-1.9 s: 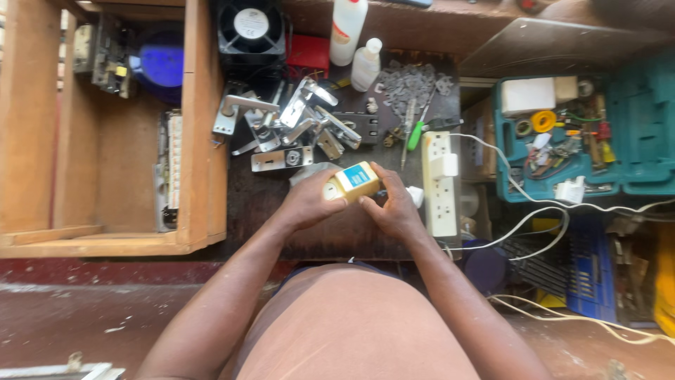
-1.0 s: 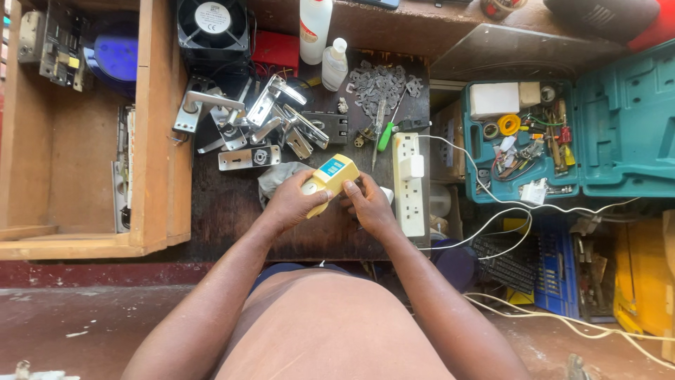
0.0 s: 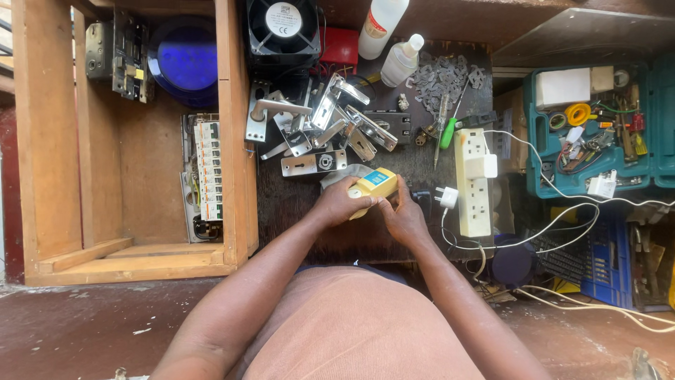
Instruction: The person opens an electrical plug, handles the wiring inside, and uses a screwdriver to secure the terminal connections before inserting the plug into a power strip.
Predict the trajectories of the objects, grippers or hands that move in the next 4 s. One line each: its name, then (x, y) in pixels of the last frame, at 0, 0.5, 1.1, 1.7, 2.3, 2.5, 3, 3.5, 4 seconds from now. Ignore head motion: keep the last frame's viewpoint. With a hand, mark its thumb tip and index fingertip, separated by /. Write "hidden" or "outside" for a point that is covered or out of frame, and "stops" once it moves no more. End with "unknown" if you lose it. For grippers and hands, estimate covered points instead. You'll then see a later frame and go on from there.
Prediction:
cream plug-in voltage protector with blue label: (372, 190) (372, 180) (365, 178) (366, 180) (365, 184) (365, 184) (364, 184) (363, 183) (360, 180)
left hand: (376, 202)/(361, 183) (369, 182)/(364, 182) (346, 174)/(351, 171) (353, 185)/(356, 171) (355, 186)/(355, 176) (355, 187)/(354, 176) (352, 187)/(353, 176) stops
right hand: (379, 200)/(402, 175) (379, 182)/(399, 159) (376, 179)/(390, 156) (383, 179)/(373, 172) (382, 180)/(371, 178) (382, 179)/(371, 177) (381, 179)/(372, 177) (380, 178)/(370, 175) (376, 175)/(368, 173)

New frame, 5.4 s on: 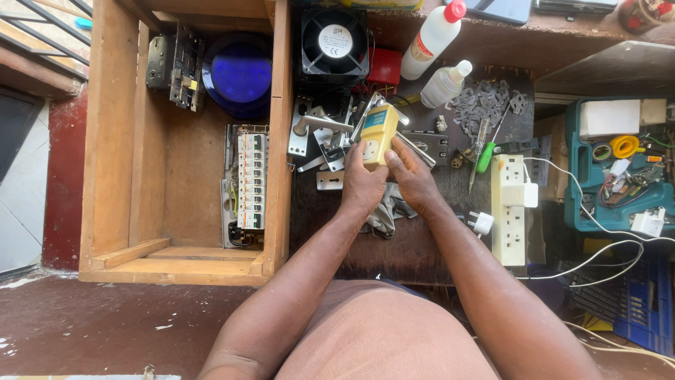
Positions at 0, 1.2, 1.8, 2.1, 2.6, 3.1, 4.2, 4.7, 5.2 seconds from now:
left hand: (386, 167)/(358, 142) (395, 213)/(398, 207) (404, 217)/(407, 209) (405, 216)/(407, 208) (406, 215)/(407, 207) (406, 211)/(407, 203) (400, 179)/(412, 175) (396, 194)/(404, 192) (400, 204)/(405, 198)
right hand: (391, 149)/(393, 138) (414, 201)/(422, 180) (400, 227)/(404, 210) (399, 224)/(404, 208) (415, 224)/(413, 220) (419, 205)/(422, 187) (494, 128)/(496, 94) (407, 220)/(403, 197) (420, 234)/(410, 208)

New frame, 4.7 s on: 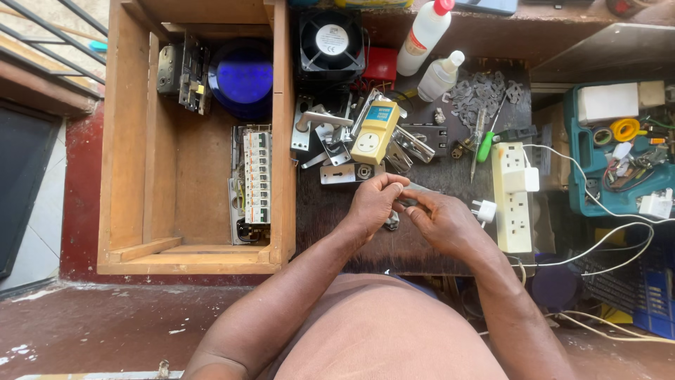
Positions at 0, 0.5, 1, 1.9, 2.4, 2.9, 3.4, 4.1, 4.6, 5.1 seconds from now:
cream plug-in voltage protector with blue label: (376, 131) (376, 131) (376, 131) (376, 131) (377, 128) (376, 113) (434, 174) (425, 208) (425, 215) (426, 197)
left hand: (399, 187)/(407, 185) (403, 196)/(408, 191) (399, 177)/(382, 140) (399, 180)/(399, 158) (388, 165)/(369, 131) (370, 133)/(361, 120) (392, 169)/(408, 166) (422, 234)/(410, 207) (417, 208)/(404, 210) (419, 208)/(408, 193)
right hand: (409, 211)/(405, 189) (424, 225)/(414, 202) (438, 198)/(479, 143) (425, 211)/(438, 173) (421, 217)/(426, 196) (423, 216)/(427, 197) (479, 177)/(449, 173) (452, 196)/(437, 190) (452, 198)/(438, 192) (460, 188)/(441, 184)

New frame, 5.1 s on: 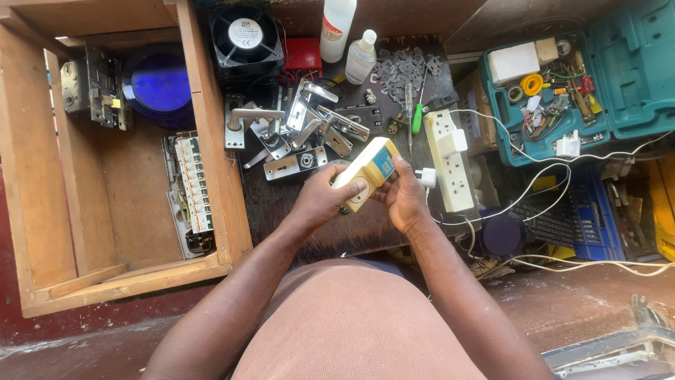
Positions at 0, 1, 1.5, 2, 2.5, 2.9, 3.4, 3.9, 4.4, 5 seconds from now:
cream plug-in voltage protector with blue label: (366, 173) (401, 172) (403, 173) (404, 173) (403, 173) (400, 173) (372, 178) (349, 204) (320, 218) (311, 211)
gray cloth rag: (336, 167) (336, 167) (336, 167) (336, 167) (336, 167) (336, 167) (336, 167) (336, 167) (336, 176) (320, 109)
left hand: (362, 185)/(351, 174) (377, 197)/(382, 178) (378, 195)/(380, 192) (377, 196)/(378, 194) (373, 194)/(379, 191) (363, 186)/(377, 181) (354, 171)/(363, 176) (333, 187)/(335, 198) (315, 213)/(313, 204) (306, 205)/(305, 196)
right hand: (397, 159)/(381, 159) (428, 149)/(390, 149) (429, 151)/(395, 146) (432, 151)/(399, 146) (431, 150)/(397, 146) (428, 148)/(392, 147) (387, 158)/(379, 146) (378, 186)/(358, 178) (344, 194)/(359, 168) (329, 124)/(345, 122)

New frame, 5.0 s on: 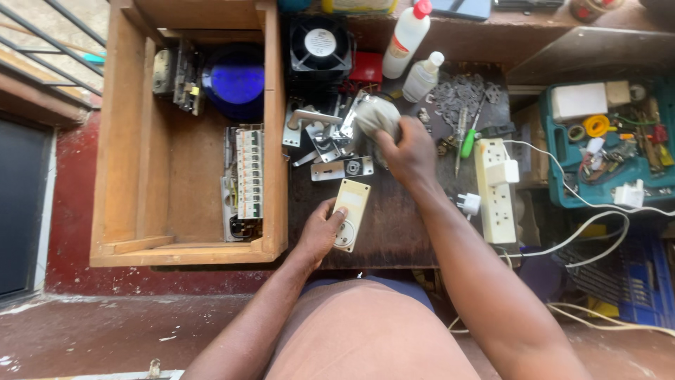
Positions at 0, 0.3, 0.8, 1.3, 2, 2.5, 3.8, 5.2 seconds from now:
cream plug-in voltage protector with blue label: (349, 214) (358, 213) (365, 216) (368, 218) (351, 223) (356, 225) stops
gray cloth rag: (374, 117) (340, 105) stops
clear-handled tester screwdriver: (460, 138) (460, 138) (458, 140) (470, 140) (429, 264) (421, 258) (426, 244) (406, 242)
left hand: (344, 208)/(343, 199) (354, 211)/(348, 199) (361, 221)/(352, 206) (365, 221)/(351, 213) (337, 242)/(325, 217) (362, 244)/(356, 211) (370, 245)/(367, 209) (369, 245)/(367, 209)
right hand: (380, 133)/(395, 133) (430, 133)/(429, 132) (460, 120)/(466, 113) (473, 138)/(477, 129) (431, 228)/(438, 219) (417, 224)/(423, 220) (422, 214)/(429, 204) (407, 210)/(414, 208)

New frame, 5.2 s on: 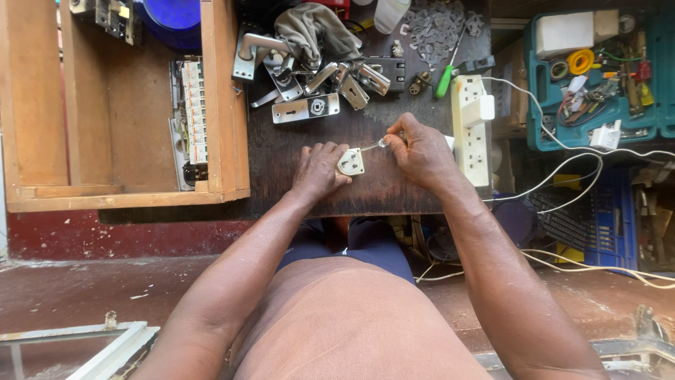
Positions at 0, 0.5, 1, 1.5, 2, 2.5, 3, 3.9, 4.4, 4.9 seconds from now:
right hand: (388, 138)/(396, 137) (385, 140)/(390, 138) (388, 140)/(393, 137) (382, 128)/(396, 127) (390, 128)/(402, 129) (386, 121)/(403, 126) (389, 118)/(404, 123) (378, 134)/(389, 123) (391, 137)/(396, 120) (393, 138)/(396, 119)

